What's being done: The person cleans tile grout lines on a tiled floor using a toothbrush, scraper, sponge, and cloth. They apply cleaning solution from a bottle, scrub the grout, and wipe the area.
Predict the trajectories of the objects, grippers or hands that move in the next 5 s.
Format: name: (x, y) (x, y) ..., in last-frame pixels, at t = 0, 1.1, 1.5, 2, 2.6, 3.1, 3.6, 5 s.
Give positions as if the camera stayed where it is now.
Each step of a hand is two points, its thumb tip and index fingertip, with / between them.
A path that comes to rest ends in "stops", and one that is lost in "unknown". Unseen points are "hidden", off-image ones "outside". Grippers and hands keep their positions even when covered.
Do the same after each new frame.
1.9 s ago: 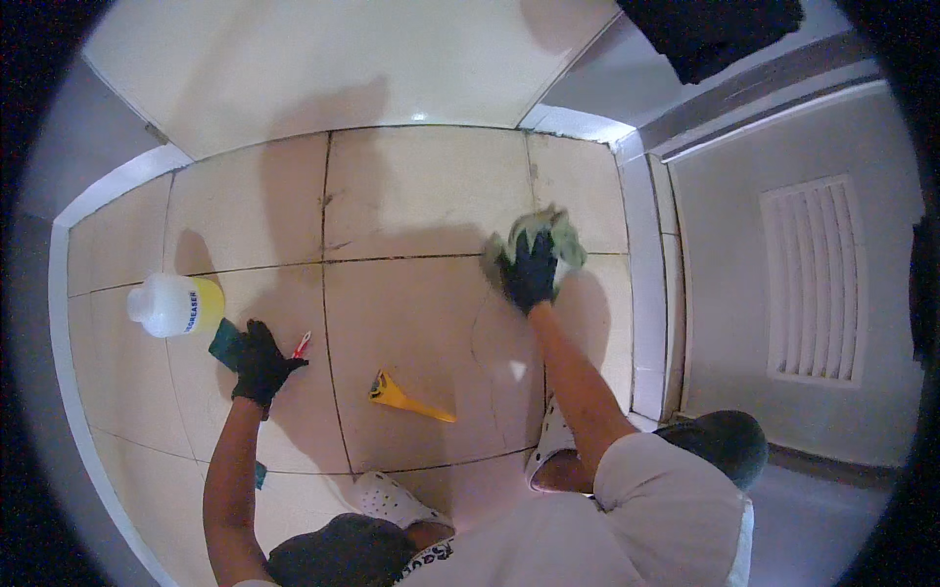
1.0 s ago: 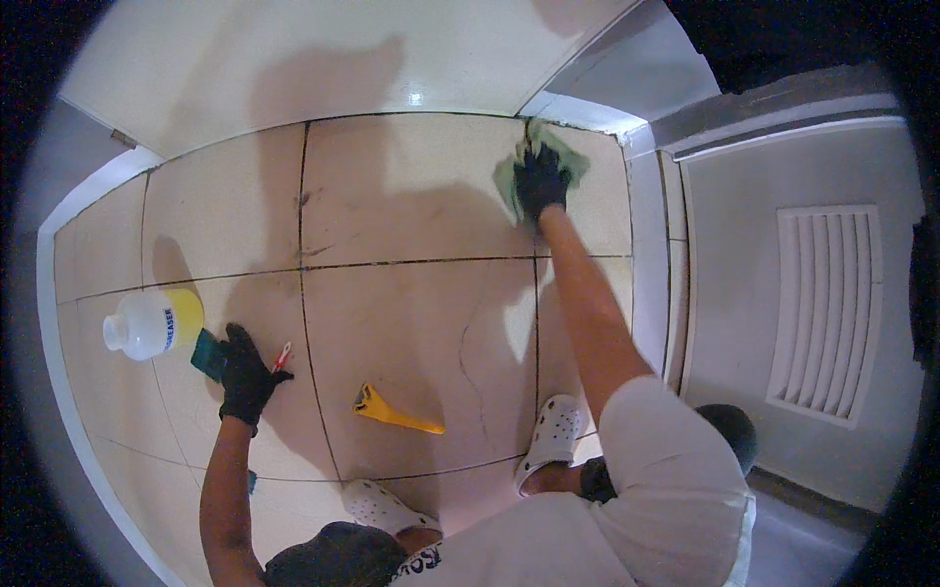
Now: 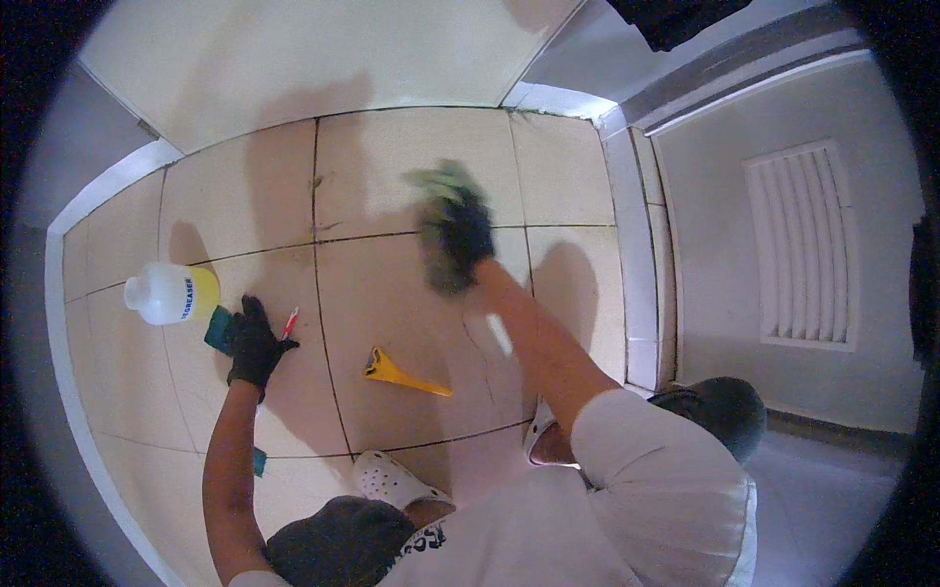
green cloth: (446, 223) (367, 249) stops
yellow scraper: (401, 376) (380, 360) (534, 216) (536, 188) (545, 188) (529, 159) (533, 137) (541, 197)
left hand: (294, 347)/(248, 296) (291, 342)/(262, 302) (293, 364)/(258, 306) stops
right hand: (441, 217)/(443, 197) (389, 370)/(383, 341) (539, 223)/(537, 212) (533, 194)/(532, 187) (539, 195)/(534, 184) (524, 159)/(523, 153) (523, 146)/(521, 137) (530, 200)/(532, 191)

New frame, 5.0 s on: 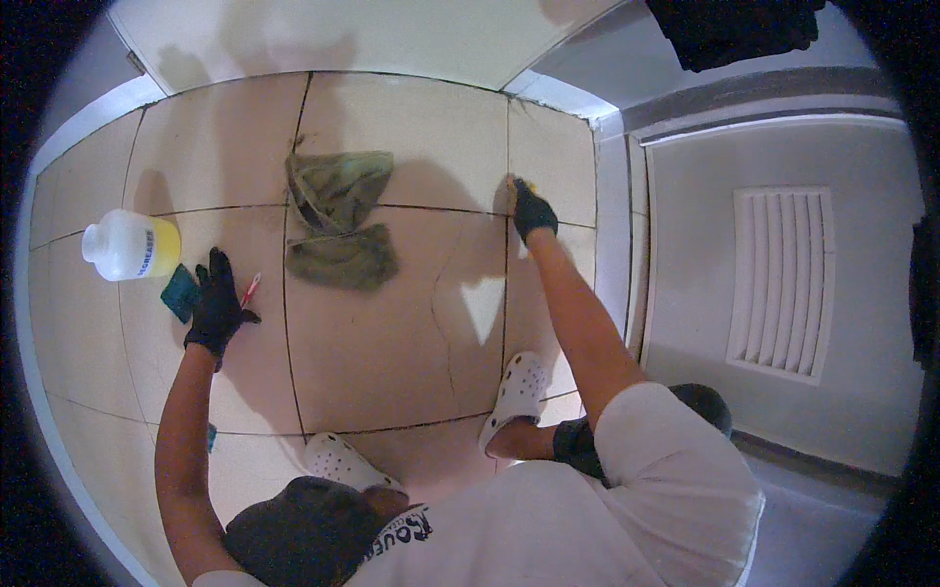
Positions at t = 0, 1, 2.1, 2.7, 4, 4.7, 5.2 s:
green cloth: (339, 219) (339, 219) (339, 219) (339, 219) (339, 219) (339, 219) (356, 196)
yellow scraper: (524, 188) (512, 228) (507, 123) (507, 140) (513, 135) (456, 294) (378, 350)
right hand: (513, 189)/(516, 180) (507, 237)/(509, 215) (492, 122)/(506, 116) (496, 133)/(503, 133) (503, 127)/(504, 123) (439, 281)/(450, 262) (352, 228)/(365, 194)

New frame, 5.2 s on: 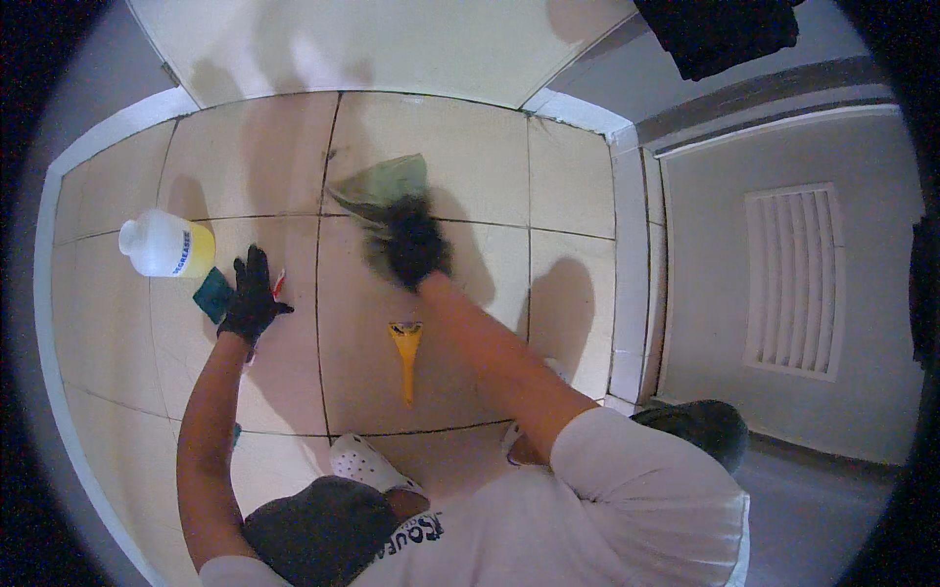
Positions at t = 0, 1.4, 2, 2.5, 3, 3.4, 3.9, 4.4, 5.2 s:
green cloth: (389, 208) (452, 227) (415, 252) (521, 234) (593, 274) (382, 239) (548, 218) (338, 220) (379, 227)
red and white toothbrush: (275, 293) (275, 293) (275, 293) (275, 293) (275, 293) (275, 293) (275, 293) (275, 293) (243, 287)
left hand: (294, 314)/(263, 251) (297, 320)/(266, 254) (295, 309)/(265, 241) (329, 341)/(311, 271) (376, 347)/(348, 293) (376, 334)/(344, 290) (290, 319)/(245, 286) (237, 314)/(234, 299) (216, 315)/(215, 308)
right hand: (385, 238)/(398, 206) (444, 243)/(453, 216) (427, 273)/(431, 244) (498, 246)/(503, 221) (584, 273)/(592, 260) (393, 257)/(380, 228) (537, 236)/(545, 219) (325, 245)/(314, 220) (365, 254)/(368, 249)

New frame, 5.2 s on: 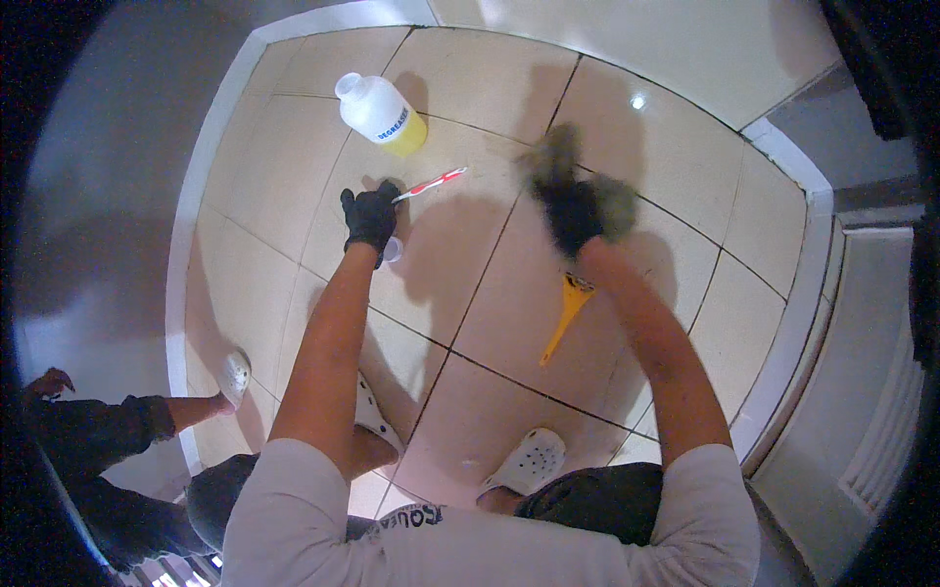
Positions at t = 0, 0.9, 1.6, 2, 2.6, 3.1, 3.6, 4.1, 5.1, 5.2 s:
green cloth: (576, 188) (462, 299) (490, 300) (342, 340) (297, 225) (297, 214) (291, 216) (315, 210) (283, 215) (276, 215)
red and white toothbrush: (427, 185) (438, 238) (574, 185) (513, 243) (512, 232) (683, 243) (712, 255) (738, 275) (573, 224) (509, 267)
dark green scouring pad: (389, 192) (425, 232) (333, 192) stops
left hand: (388, 202)/(390, 197) (429, 230)/(423, 215) (470, 335)/(491, 316) (360, 347)/(378, 345) (341, 247)/(327, 204) (348, 252)/(328, 202) (339, 256)/(321, 205) stops
right hand: (554, 207)/(558, 204) (468, 251)/(471, 242) (555, 204)/(569, 183) (514, 273)/(527, 240) (512, 259)/(522, 227) (658, 232)/(661, 237) (690, 256)/(690, 259) (701, 254)/(694, 264) (555, 239)/(563, 236) (523, 269)/(535, 246)

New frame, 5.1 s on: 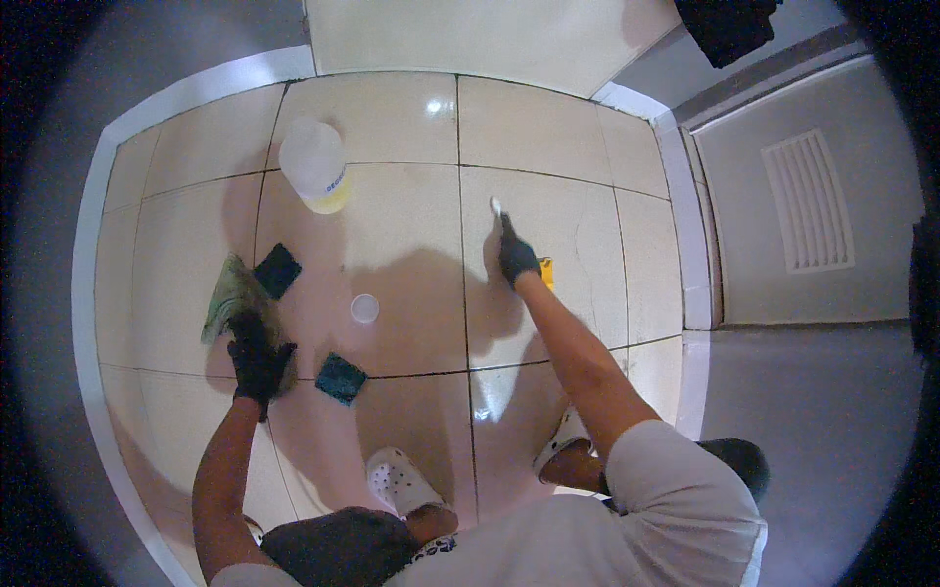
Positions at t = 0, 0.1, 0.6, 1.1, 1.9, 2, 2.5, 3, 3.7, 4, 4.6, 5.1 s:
green cloth: (241, 313) (234, 315) (228, 319) (226, 355) stops
red and white toothbrush: (501, 217) (466, 276) (467, 283) (426, 172) (430, 288) (425, 290) (379, 257) (463, 220) (478, 241) (470, 245) (460, 246) (404, 254)
plastic degreaser bottle: (314, 164) (314, 164) (314, 164) (314, 164) (315, 202) (311, 208) (294, 230) (312, 224) (315, 221) (309, 227) (309, 228) (248, 202)
white bottle cap: (364, 308) (364, 308) (364, 308) (364, 308) (364, 308) (364, 308) (368, 289) (386, 252) stops
left hand: (288, 348)/(249, 312) (287, 345)/(250, 308) (287, 340)/(251, 300) (304, 203)/(251, 154) (341, 208)/(320, 163) (337, 216)/(319, 172) (323, 267)/(332, 221) (360, 255)/(374, 216) (365, 251)/(381, 212) (363, 240)/(374, 222) (365, 242)/(375, 218) (256, 169)/(242, 157)
right hand: (491, 236)/(490, 233) (478, 272)/(475, 250) (479, 308)/(471, 272) (431, 198)/(427, 189) (445, 316)/(440, 291) (441, 316)/(437, 292) (375, 280)/(384, 278) (451, 240)/(451, 249) (471, 267)/(470, 258) (465, 266)/(465, 255) (459, 273)/(460, 254) (428, 267)/(412, 247)

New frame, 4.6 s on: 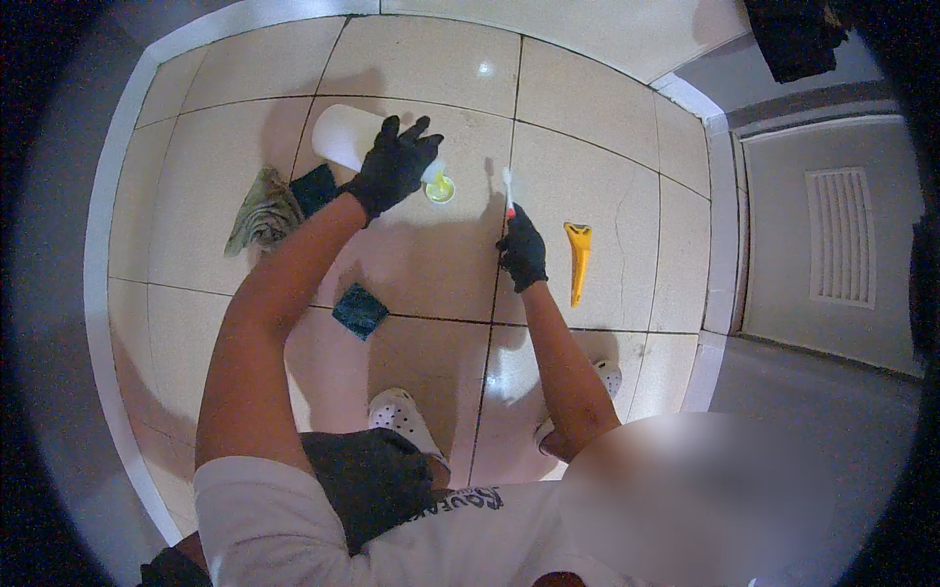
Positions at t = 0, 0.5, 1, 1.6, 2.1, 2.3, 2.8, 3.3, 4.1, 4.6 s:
green cloth: (267, 225) (267, 225) (267, 225) (267, 225) (267, 225) (267, 225) (267, 225) (283, 245) (332, 211) (413, 229)
red and white toothbrush: (510, 200) (455, 194) (534, 159) (513, 198) (518, 175) (506, 228) (506, 264) (508, 249) (517, 223) (496, 186)
plastic degreaser bottle: (367, 147) (320, 96) (241, 108) (226, 109) stops
left hand: (418, 176)/(432, 154) (320, 84)/(307, 71) (221, 92)/(205, 94) (273, 227)/(262, 212) (391, 240)/(398, 172) (433, 220)/(457, 176) (387, 168)/(403, 136) (279, 216)/(268, 195) (261, 170)/(286, 121) (423, 259)/(426, 211)
right hand: (504, 226)/(508, 207) (477, 211)/(464, 190) (534, 189)/(534, 158) (514, 232)/(521, 201) (524, 210)/(525, 175) (517, 267)/(514, 229) (520, 295)/(512, 257) (517, 291)/(514, 252) (529, 258)/(525, 223) (501, 218)/(505, 185)

